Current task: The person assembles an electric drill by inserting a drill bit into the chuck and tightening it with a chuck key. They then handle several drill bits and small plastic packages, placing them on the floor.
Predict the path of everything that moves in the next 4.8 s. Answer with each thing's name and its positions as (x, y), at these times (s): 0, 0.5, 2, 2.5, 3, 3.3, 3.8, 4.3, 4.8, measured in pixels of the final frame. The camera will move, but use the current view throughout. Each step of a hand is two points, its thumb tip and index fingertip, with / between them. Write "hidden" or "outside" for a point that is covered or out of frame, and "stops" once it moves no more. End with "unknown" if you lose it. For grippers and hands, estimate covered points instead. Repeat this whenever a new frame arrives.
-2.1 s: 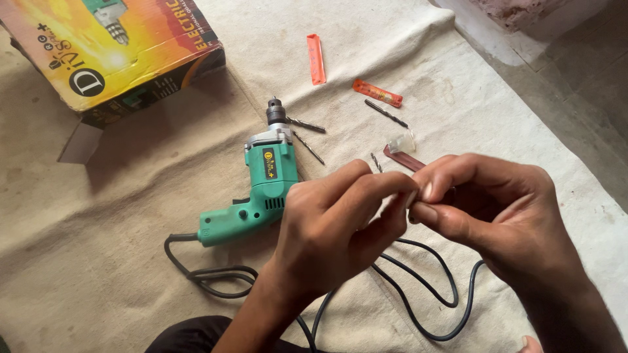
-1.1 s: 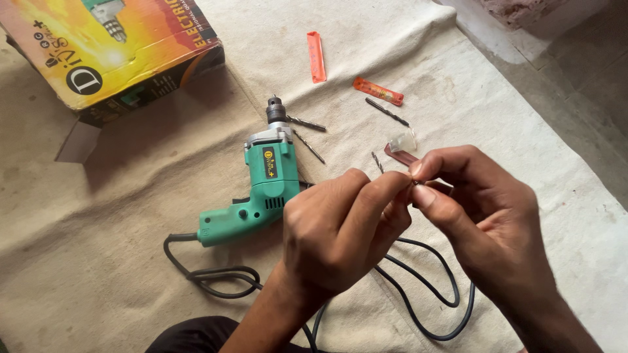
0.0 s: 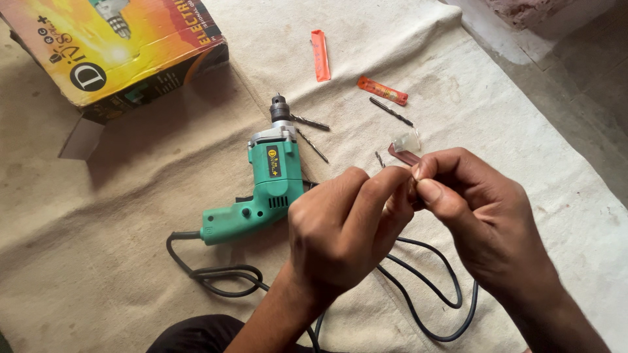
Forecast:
small carbon brush with spring: (414, 179) (426, 181) (433, 212) (434, 211) (428, 208) (433, 217) (435, 226) (433, 216) (419, 199)
left hand: (414, 186)/(399, 171) (410, 199)/(409, 167) (410, 206)/(411, 197) (414, 210)/(418, 201) (411, 210)/(421, 180) (404, 211)/(414, 188) (416, 233)/(423, 198) (416, 226)/(421, 191) (406, 208)/(412, 179)
right hand: (429, 184)/(412, 181) (439, 185)/(424, 184) (445, 205)/(423, 230) (447, 205)/(419, 227) (440, 217)/(423, 205) (442, 221)/(430, 208) (438, 230)/(434, 215) (438, 221)/(434, 206) (429, 204)/(421, 195)

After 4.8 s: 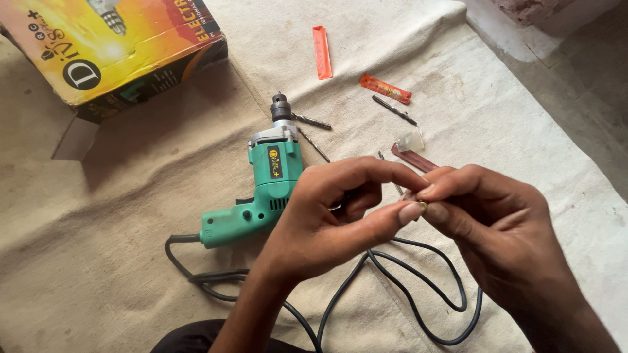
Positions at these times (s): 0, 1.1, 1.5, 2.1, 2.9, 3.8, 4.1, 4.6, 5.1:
small carbon brush with spring: (422, 204) (394, 163) (398, 157) (395, 160) (399, 164) (398, 162) (396, 159) (397, 161) (401, 163)
left hand: (409, 214)/(415, 184) (395, 175)/(394, 165) (391, 165)/(386, 156) (388, 166)/(383, 154) (392, 168)/(389, 157) (391, 167)/(390, 156) (391, 170)/(389, 158) (386, 170)/(391, 159) (391, 173)/(393, 162)
right hand: (431, 208)/(423, 199) (413, 159)/(409, 151) (406, 164)/(408, 150) (404, 169)/(403, 158) (403, 173)/(408, 161) (400, 172)/(405, 159) (402, 170)/(401, 156) (402, 173)/(403, 161) (404, 176)/(404, 163)

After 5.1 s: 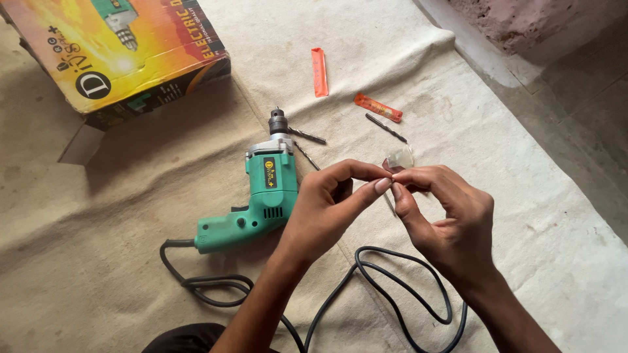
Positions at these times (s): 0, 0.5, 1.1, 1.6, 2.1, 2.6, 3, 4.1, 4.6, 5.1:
small carbon brush with spring: (392, 178) (396, 190) (389, 198) (388, 198) (392, 185) (380, 191) (379, 188) (384, 177) (379, 175) (378, 179)
small carbon brush with spring: hidden (376, 192) (373, 202) (372, 203) (379, 188) hidden hidden (368, 189) (345, 178) hidden
left hand: (384, 187)/(386, 178) (389, 197)/(388, 185) (383, 207)/(378, 197) (381, 209)/(376, 196) (373, 199)/(373, 182) (368, 196)/(369, 183) (368, 193)/(371, 181) (322, 157)/(369, 155) (337, 175)/(338, 155) (366, 179)/(372, 163)
right hand: (395, 191)/(395, 179) (399, 195)/(401, 185) (397, 201)/(400, 194) (397, 202)/(400, 194) (403, 191)/(401, 182) (387, 202)/(384, 190) (385, 200)/(384, 189) (394, 185)/(395, 178) (392, 180)/(388, 164) (381, 196)/(380, 179)

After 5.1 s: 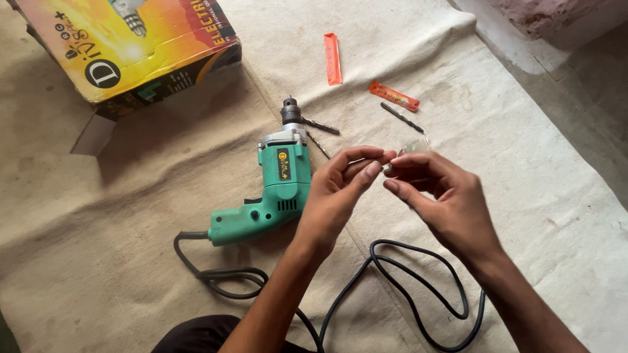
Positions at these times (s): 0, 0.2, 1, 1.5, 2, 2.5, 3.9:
small carbon brush with spring: (388, 169) (408, 163) (463, 186) (447, 198) (439, 196) (434, 197) (402, 154)
left hand: (376, 168)/(382, 152) (394, 171)/(397, 152) (441, 205)/(437, 189) (442, 210)/(413, 210) (433, 208)/(410, 211) (435, 208)/(403, 198) (372, 187)/(375, 182)
right hand: (391, 187)/(390, 168) (413, 176)/(416, 161) (473, 197)/(550, 163) (459, 211)/(519, 169) (450, 202)/(469, 186) (446, 213)/(459, 188) (409, 163)/(398, 166)

